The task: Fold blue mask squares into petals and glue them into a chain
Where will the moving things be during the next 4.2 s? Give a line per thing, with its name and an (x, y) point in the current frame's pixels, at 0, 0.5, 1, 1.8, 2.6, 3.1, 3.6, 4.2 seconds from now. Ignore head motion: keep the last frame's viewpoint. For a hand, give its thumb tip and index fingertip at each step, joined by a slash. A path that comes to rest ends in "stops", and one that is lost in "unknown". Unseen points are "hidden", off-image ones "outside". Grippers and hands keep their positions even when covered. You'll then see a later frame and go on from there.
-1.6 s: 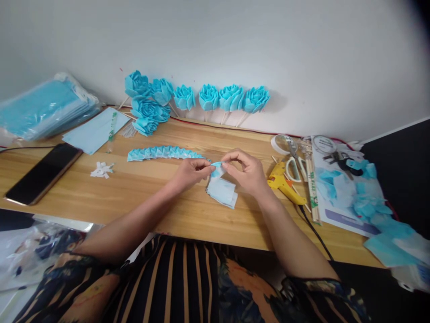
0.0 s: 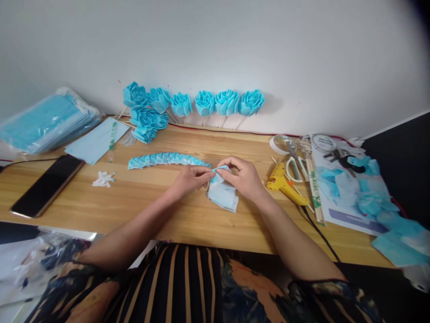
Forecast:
left hand: (219, 175)/(212, 182) (215, 168)/(208, 179) (211, 165)/(207, 174) (214, 168)/(209, 178) (211, 162)/(207, 173) (216, 169)/(207, 175) (208, 159)/(207, 171) (212, 168)/(207, 175)
right hand: (218, 170)/(218, 170) (223, 168)/(214, 170) (226, 164)/(216, 158) (216, 175)/(220, 178) (216, 177)/(222, 180) (217, 173)/(222, 176) (217, 173)/(222, 177) (220, 168)/(218, 177)

